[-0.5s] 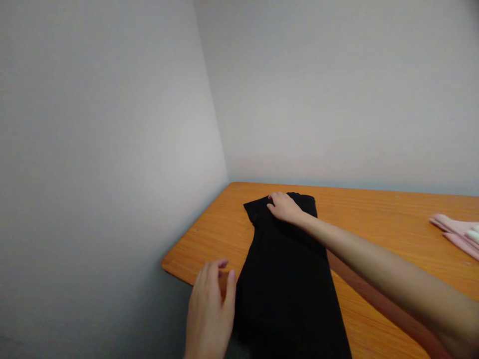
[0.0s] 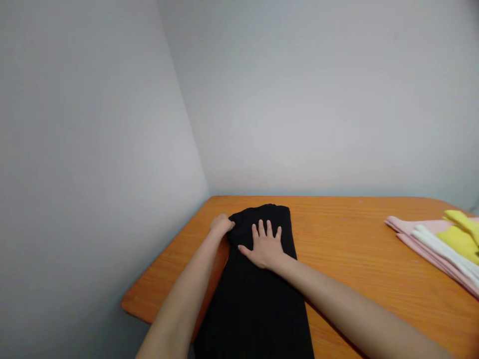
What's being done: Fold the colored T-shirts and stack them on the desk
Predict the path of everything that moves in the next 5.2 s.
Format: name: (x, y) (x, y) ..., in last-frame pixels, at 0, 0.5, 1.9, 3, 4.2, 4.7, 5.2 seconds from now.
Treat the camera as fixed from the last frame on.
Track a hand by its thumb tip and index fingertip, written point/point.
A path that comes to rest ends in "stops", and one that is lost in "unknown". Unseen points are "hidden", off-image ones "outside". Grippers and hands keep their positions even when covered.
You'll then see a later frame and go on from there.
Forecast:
black T-shirt with white logo: (263, 294) (256, 293) (274, 270) outside (200, 169) (193, 197) (193, 197)
pink T-shirt: (419, 239) (419, 239) (419, 239) (419, 239) (260, 205) (297, 188) (355, 161)
yellow T-shirt: (463, 235) (463, 235) (463, 235) (463, 235) (219, 152) (207, 178) (207, 178)

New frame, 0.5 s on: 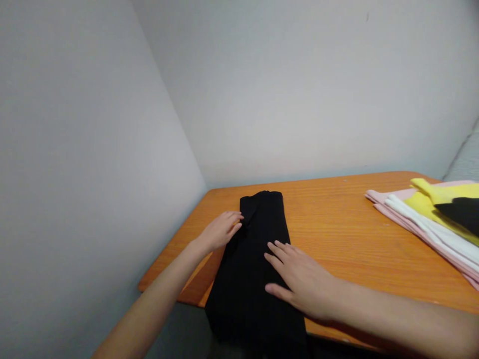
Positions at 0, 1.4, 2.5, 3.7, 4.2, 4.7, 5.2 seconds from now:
black T-shirt with white logo: (254, 267) (268, 246) outside (193, 164) (190, 192) stops
pink T-shirt: (408, 221) (408, 221) (408, 221) (251, 191) (278, 172) (326, 137) (466, 181)
yellow T-shirt: (434, 199) (434, 199) (434, 199) (209, 146) (202, 172) stops
left hand: (241, 228)/(245, 223) (265, 223)/(261, 225) outside/(465, 235) (217, 260)/(206, 250) stops
right hand: (267, 288)/(265, 254) (288, 228)/(290, 224) outside (199, 145)/(209, 146) unknown

